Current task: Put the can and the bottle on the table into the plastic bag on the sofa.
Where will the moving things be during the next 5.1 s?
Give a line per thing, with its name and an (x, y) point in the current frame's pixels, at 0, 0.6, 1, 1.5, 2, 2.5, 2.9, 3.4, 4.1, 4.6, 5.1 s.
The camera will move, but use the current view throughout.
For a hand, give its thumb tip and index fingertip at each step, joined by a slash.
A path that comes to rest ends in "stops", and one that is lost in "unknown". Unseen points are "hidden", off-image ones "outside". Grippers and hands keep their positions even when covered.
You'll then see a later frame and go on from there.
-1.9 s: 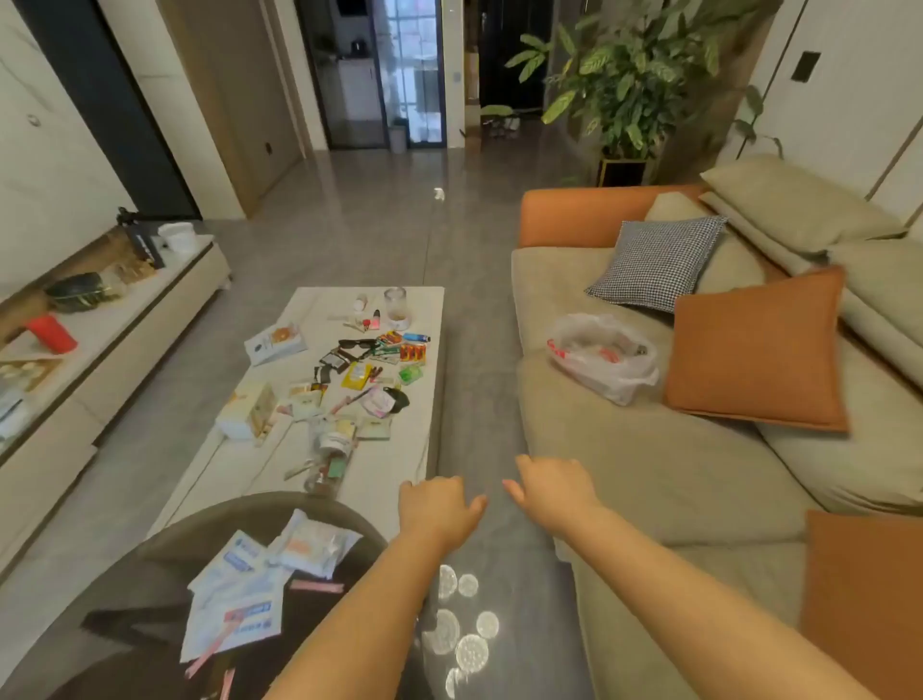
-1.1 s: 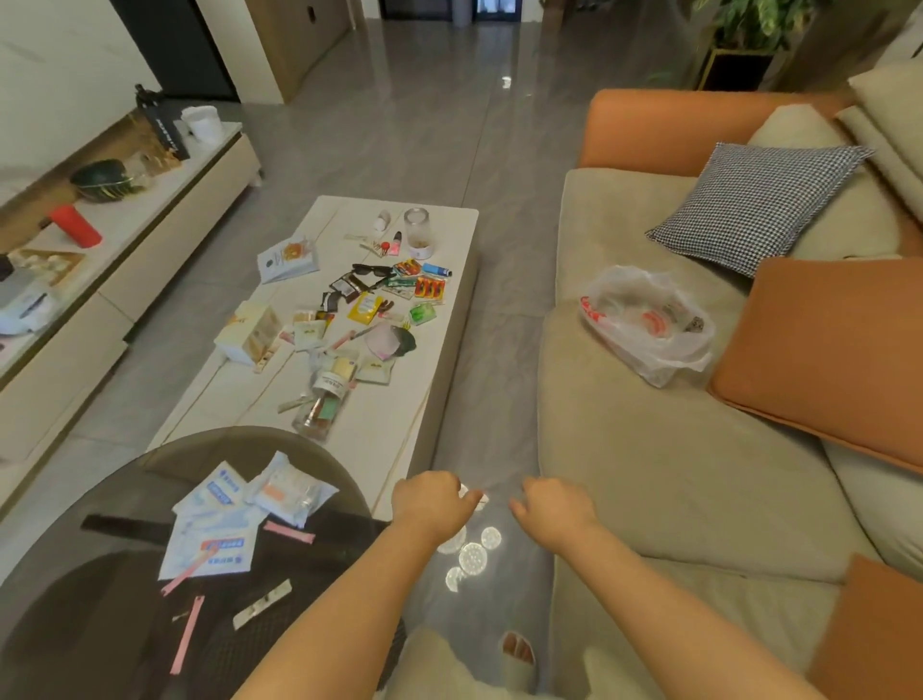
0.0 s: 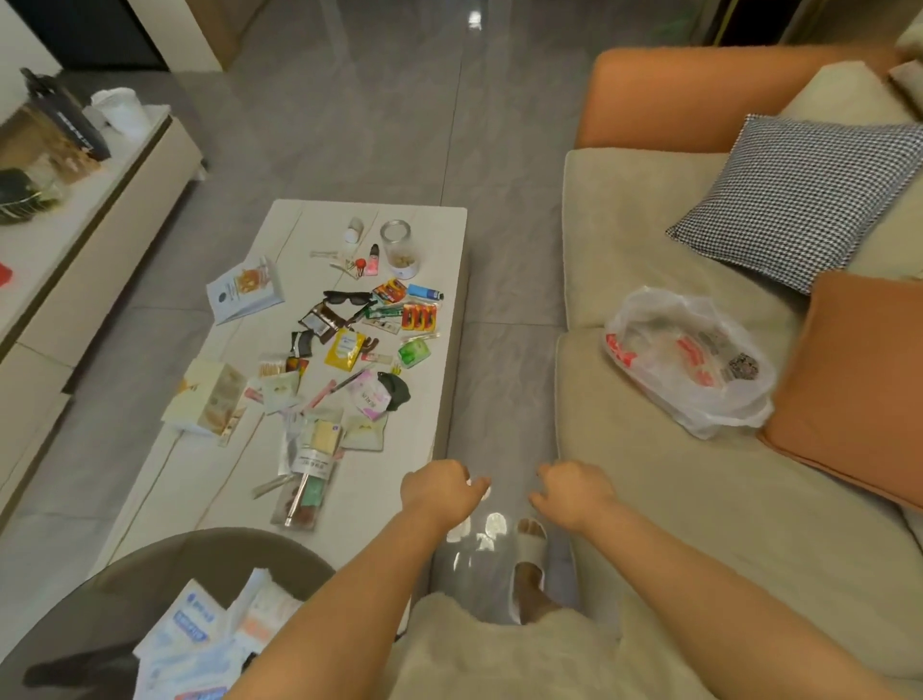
left hand: (486, 472)/(463, 486) (494, 371)/(476, 387) (480, 294)/(465, 310) (459, 242)/(447, 256) (479, 176)/(468, 192) (462, 141)/(452, 159) (422, 124)/(413, 143) (411, 119)/(407, 141) (412, 152)/(418, 174) (401, 170)/(404, 193) (384, 186)/(376, 210)
right hand: (532, 485)/(542, 472) (556, 374)/(562, 377) (529, 304)/(533, 307) (503, 241)/(509, 249) (522, 176)/(529, 184) (493, 133)/(498, 141) (448, 100)/(452, 107) (421, 89)/(416, 99) (405, 132)/(394, 145) (392, 149)/(381, 163) (370, 173)/(359, 188)

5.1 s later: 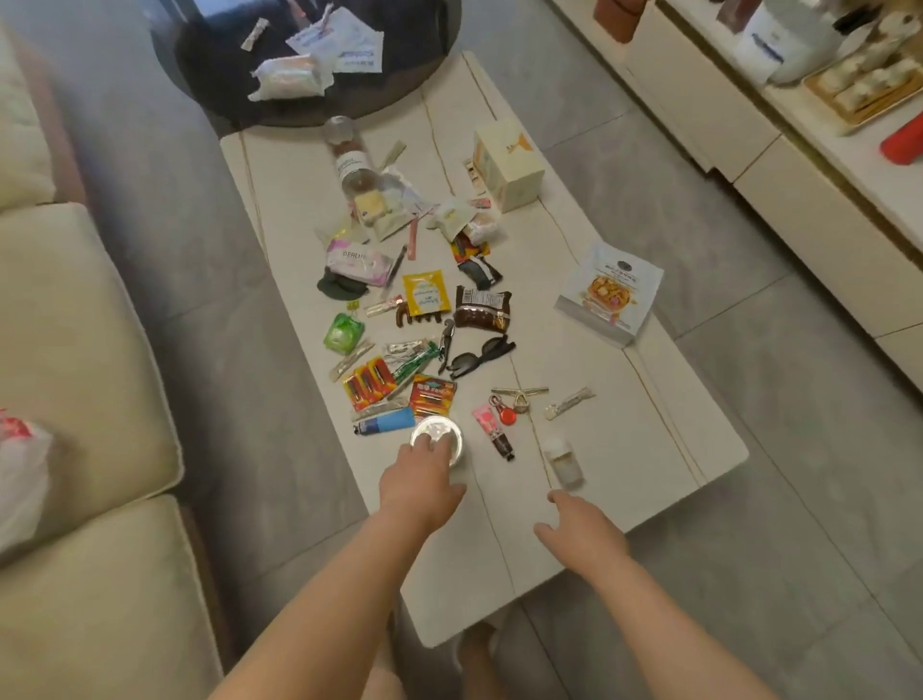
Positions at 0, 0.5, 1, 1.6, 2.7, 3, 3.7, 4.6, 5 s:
clear can of nuts with silver lid: (437, 439) (437, 439) (467, 426) (456, 437) (104, 479) outside outside outside outside
small bottle with white cap: (562, 462) (562, 462) (549, 460) (523, 451) (138, 463) outside outside outside hidden
left hand: (465, 478)/(450, 426) (452, 459)/(448, 405) (478, 443)/(468, 388) (469, 452)/(458, 394) (101, 485)/(26, 448) outside outside outside outside
right hand: (537, 514)/(548, 484) (534, 481)/(547, 450) (557, 476)/(555, 433) (522, 463)/(527, 425) (143, 484)/(140, 441) outside outside outside outside

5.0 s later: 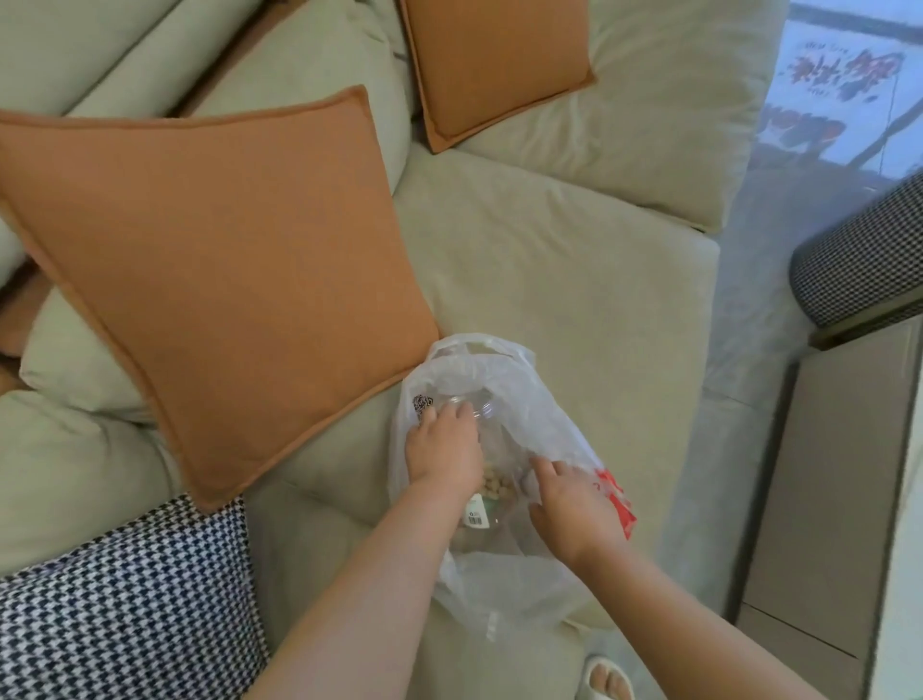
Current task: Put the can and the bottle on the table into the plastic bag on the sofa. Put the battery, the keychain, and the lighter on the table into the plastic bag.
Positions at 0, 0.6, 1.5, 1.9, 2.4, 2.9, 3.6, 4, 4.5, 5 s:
clear can of nuts with silver lid: (483, 469) (457, 425) stops
left hand: (472, 427)/(467, 399) (541, 473)/(538, 465) outside outside outside outside outside outside outside outside
right hand: (537, 489)/(532, 452) (608, 505)/(603, 464) outside outside outside outside outside outside outside outside

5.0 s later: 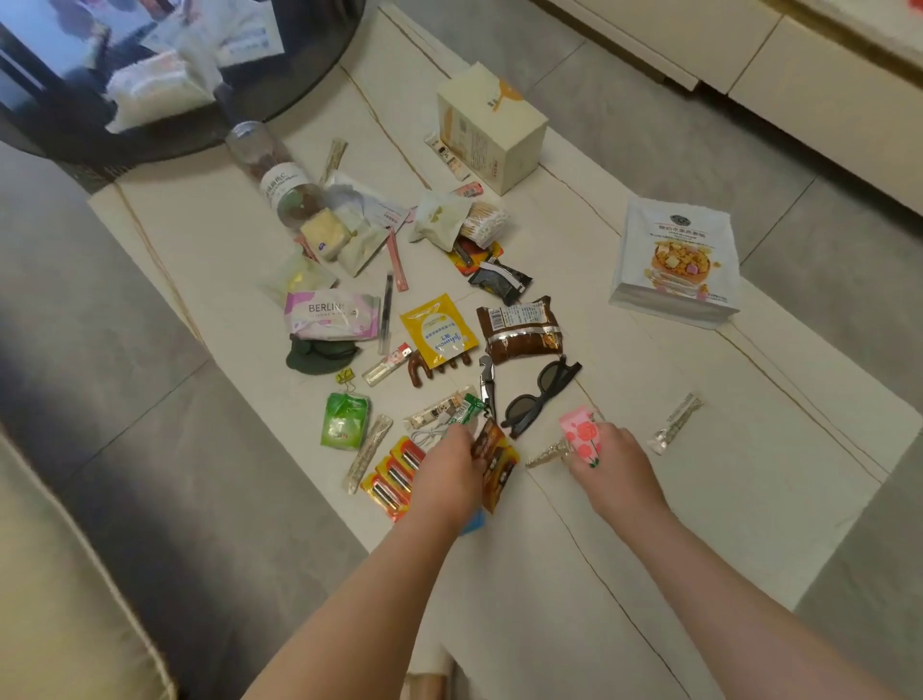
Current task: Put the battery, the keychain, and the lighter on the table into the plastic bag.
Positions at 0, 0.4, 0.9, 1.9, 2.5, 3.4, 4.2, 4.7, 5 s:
red battery pack with teal corner: (493, 462) (297, 514) outside outside outside outside stops
pink tube with black cap: (581, 434) (423, 433) outside hidden outside stops
gold metal hair claw: (549, 455) (392, 466) outside outside outside stops
blue tube with black cap: (473, 521) (473, 521) (473, 521) (473, 521) (473, 521) (473, 521) (473, 521) (438, 547) (461, 530)
left hand: (476, 451)/(472, 448) (269, 530)/(236, 496) outside outside outside outside/(227, 681) (374, 503)/(372, 490) (362, 469)/(357, 458) (367, 474)/(364, 475)
right hand: (574, 449)/(583, 448) (396, 476)/(405, 448) outside outside outside (300, 660)/(319, 602) (445, 538)/(430, 504) (480, 598)/(456, 555) (474, 532)/(469, 516)

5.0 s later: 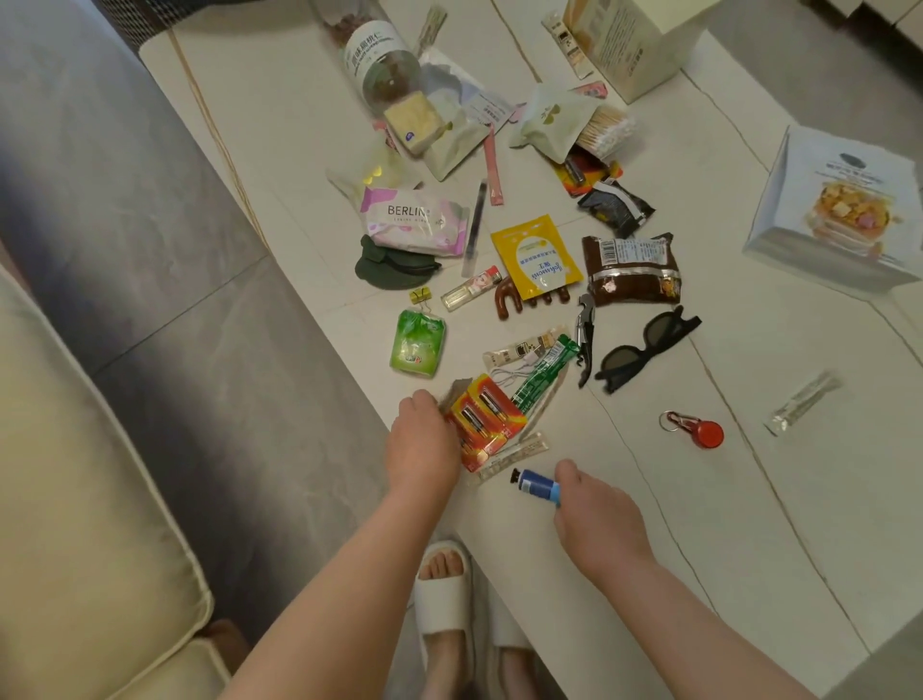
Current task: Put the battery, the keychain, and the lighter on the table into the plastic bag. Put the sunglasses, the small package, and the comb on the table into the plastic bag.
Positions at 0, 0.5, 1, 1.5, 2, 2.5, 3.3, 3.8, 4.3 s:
blue tube with black cap: (538, 485) (599, 479) (598, 485) (510, 482) (80, 605) outside outside stops
beige stick sachet: (456, 394) (488, 415) (519, 436) (401, 452) outside outside outside outside hidden
pale stick sachet: (512, 456) (540, 449) (536, 446) (422, 488) outside outside hidden hidden hidden
left hand: (442, 409)/(437, 410) (504, 472)/(509, 451) (507, 462)/(499, 458) (411, 503)/(408, 505) outside outside outside outside (458, 564)/(444, 554)
right hand: (558, 490)/(553, 472) (587, 483)/(607, 485) (586, 490)/(608, 490) (481, 511)/(502, 483) (40, 683)/(50, 663) outside outside (122, 671)/(178, 599) (541, 529)/(557, 494)

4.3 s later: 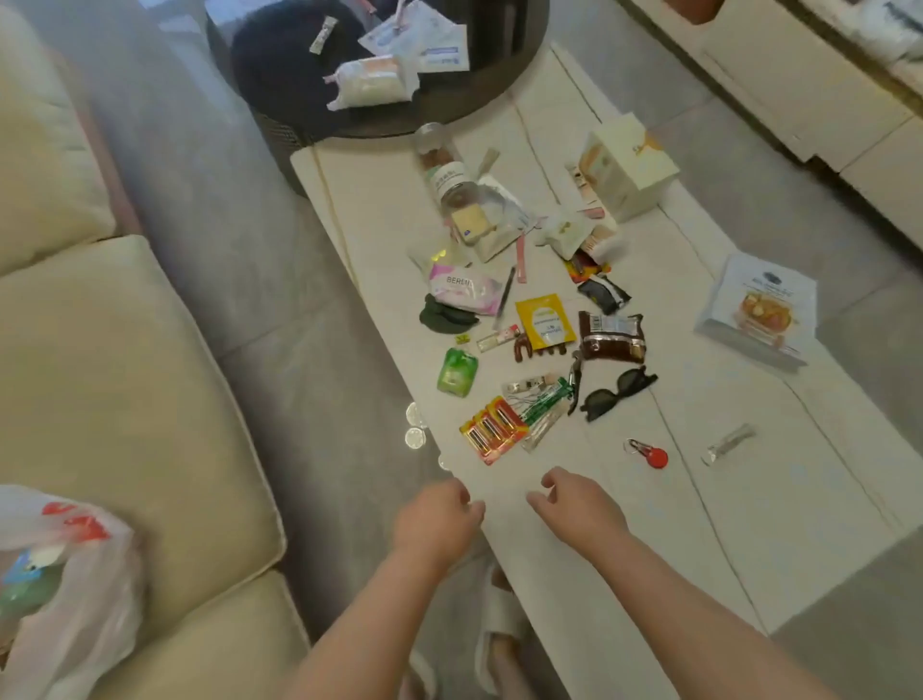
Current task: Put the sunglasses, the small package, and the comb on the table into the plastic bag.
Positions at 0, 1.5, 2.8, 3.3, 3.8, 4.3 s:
green stick sachet: (545, 401) (583, 395) (624, 402) (499, 436) (162, 528) outside
black sunglasses: (616, 393) (616, 393) (627, 419) (523, 423) (155, 501) outside
red keychain with clip: (650, 455) (655, 442) (652, 461) (579, 450) (269, 498) outside
silvery white stick sachet: (728, 445) (728, 445) (647, 436) (564, 422) (260, 467) outside
left hand: (480, 492)/(470, 494) (576, 395)/(569, 388) (630, 416)/(610, 413) (533, 423)/(513, 406) (173, 483)/(148, 483) outside
right hand: (529, 482)/(542, 470) (659, 439)/(662, 445) (647, 420)/(645, 421) (550, 418)/(555, 398) (230, 471)/(224, 456) outside

